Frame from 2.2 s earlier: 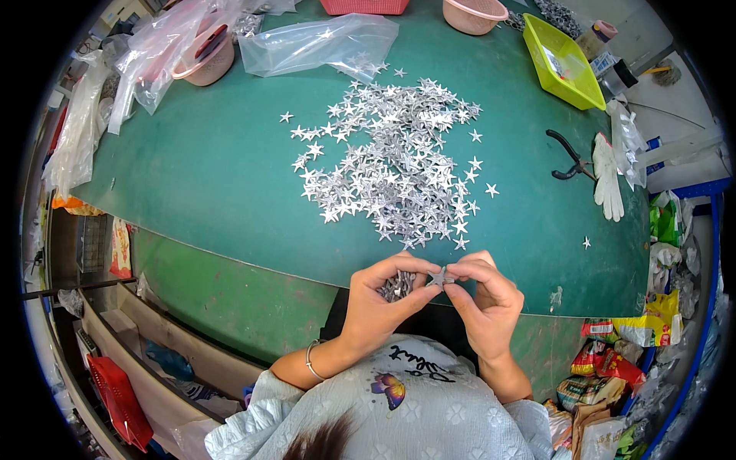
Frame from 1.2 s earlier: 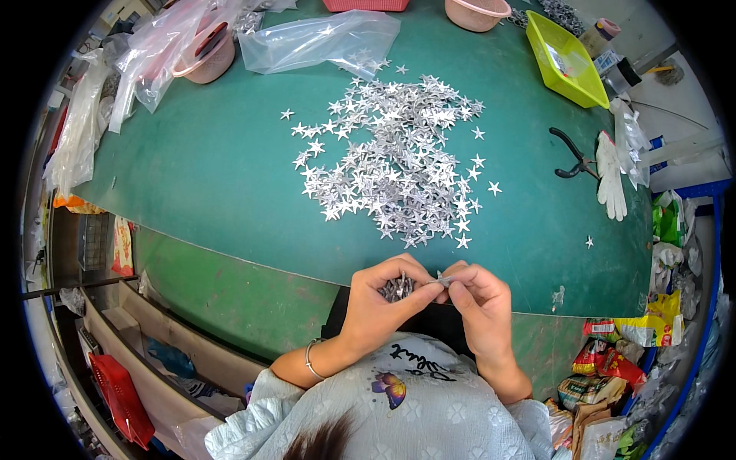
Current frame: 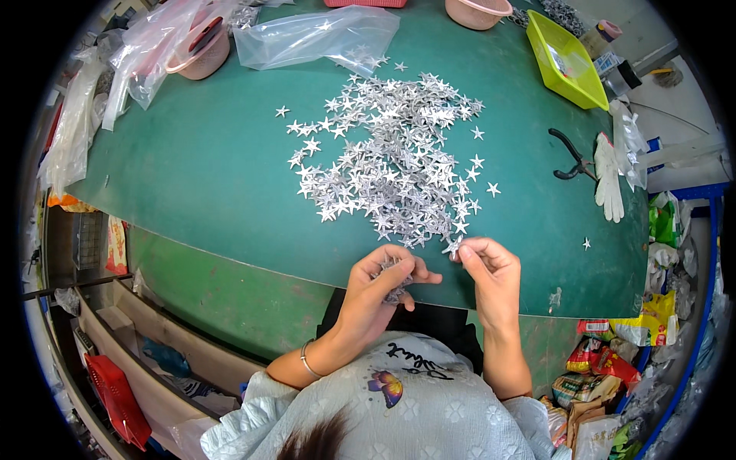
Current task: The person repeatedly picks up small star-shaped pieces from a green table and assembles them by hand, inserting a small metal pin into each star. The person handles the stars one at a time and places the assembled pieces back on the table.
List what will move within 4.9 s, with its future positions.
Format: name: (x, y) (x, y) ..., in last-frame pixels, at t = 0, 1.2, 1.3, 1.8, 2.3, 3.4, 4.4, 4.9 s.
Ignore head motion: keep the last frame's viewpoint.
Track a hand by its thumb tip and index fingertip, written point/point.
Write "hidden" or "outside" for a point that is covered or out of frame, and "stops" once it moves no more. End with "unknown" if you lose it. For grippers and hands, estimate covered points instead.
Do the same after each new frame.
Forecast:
small silver star: (453, 247) (445, 284) (446, 286) (446, 284) hidden hidden hidden hidden
small silver star: hidden hidden hidden hidden hidden (434, 269) (442, 283) hidden
left hand: (407, 259)/(419, 257) (435, 294)/(435, 274) (434, 294)/(433, 278) (434, 290)/(434, 285) (402, 271)/(405, 283) (419, 279)/(424, 269) (428, 289)/(431, 277) (407, 280)/(413, 280)
right hand: (460, 249)/(456, 248) (449, 286)/(456, 280) (449, 286)/(457, 281) (456, 279)/(452, 287) (437, 220)/(442, 205) (443, 277)/(442, 274) (449, 285)/(452, 279) (437, 253)/(438, 247)

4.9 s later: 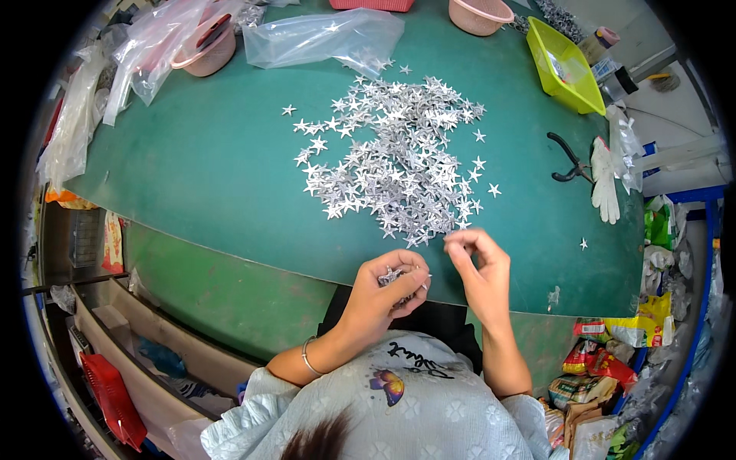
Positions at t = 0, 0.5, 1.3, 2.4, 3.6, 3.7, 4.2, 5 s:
bunch of silver stars: (397, 283) (387, 304) (411, 287) (418, 283) (415, 284) (416, 286) (418, 295) (380, 252)
small silver star: hidden hidden (472, 215) (465, 275) (467, 281) (467, 283) (465, 289) hidden
left hand: (420, 274)/(426, 273) (398, 276)/(409, 268) (431, 268)/(438, 262) (449, 283)/(453, 277) (446, 283)/(446, 272) (448, 286)/(450, 274) (452, 296)/(460, 281) (412, 247)/(417, 240)
right hand: (447, 249)/(447, 243) (432, 207)/(434, 199) (474, 215)/(474, 212) (467, 281)/(476, 268) (471, 284)/(478, 280) (470, 285)/(478, 282) (469, 288)/(475, 287) (467, 145)/(462, 150)

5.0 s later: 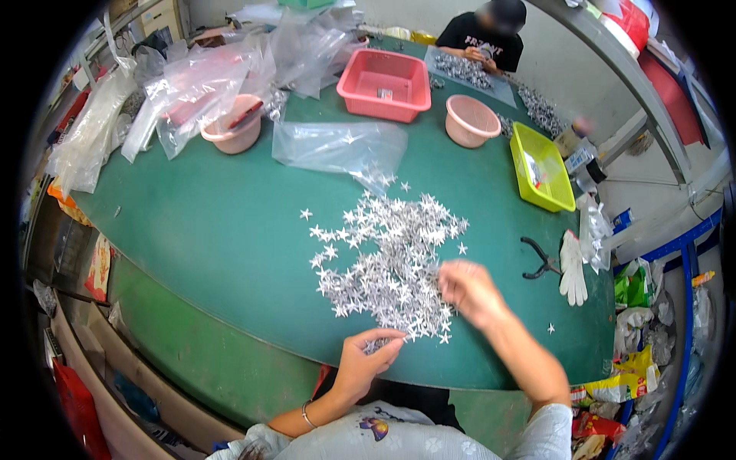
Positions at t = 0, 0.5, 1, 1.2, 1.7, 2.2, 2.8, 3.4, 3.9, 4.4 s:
bunch of silver stars: (375, 345) (368, 337) (375, 349) (377, 351) (396, 357) (398, 363) (401, 365) (402, 367) (402, 370) (398, 375)
small silver star: hidden hidden hidden (448, 311) (431, 352) (433, 362) (437, 365) (438, 368) stops
left hand: (400, 343)/(405, 337) (390, 332)/(398, 329) (398, 346)/(403, 340) (400, 347)/(406, 341) (418, 357)/(424, 350) (422, 363)/(428, 357) (427, 366)/(430, 362) stops
right hand: (450, 262)/(446, 266) (415, 257)/(415, 231) (441, 311)/(441, 303) (451, 317)/(448, 313) (435, 357)/(437, 348) (437, 366)/(439, 353) (438, 368)/(440, 355) (439, 371)/(441, 360) (437, 380)/(442, 366) (441, 373)/(448, 368)

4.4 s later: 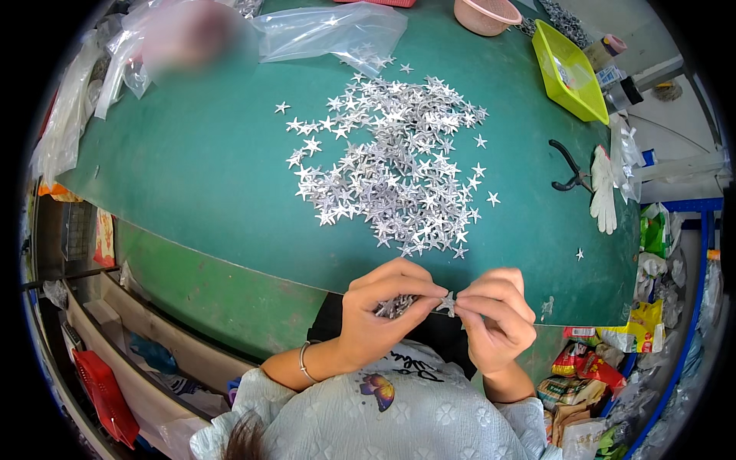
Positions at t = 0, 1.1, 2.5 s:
bunch of silver stars: (396, 306) (406, 300) (417, 318)
small silver star: (447, 304) (450, 296) (449, 319)
left hand: (430, 300)/(439, 290) (445, 318)/(449, 280) (452, 329)/(449, 269)
right hand: (453, 305)/(462, 299) (450, 299)/(457, 293) (446, 315)/(448, 309)

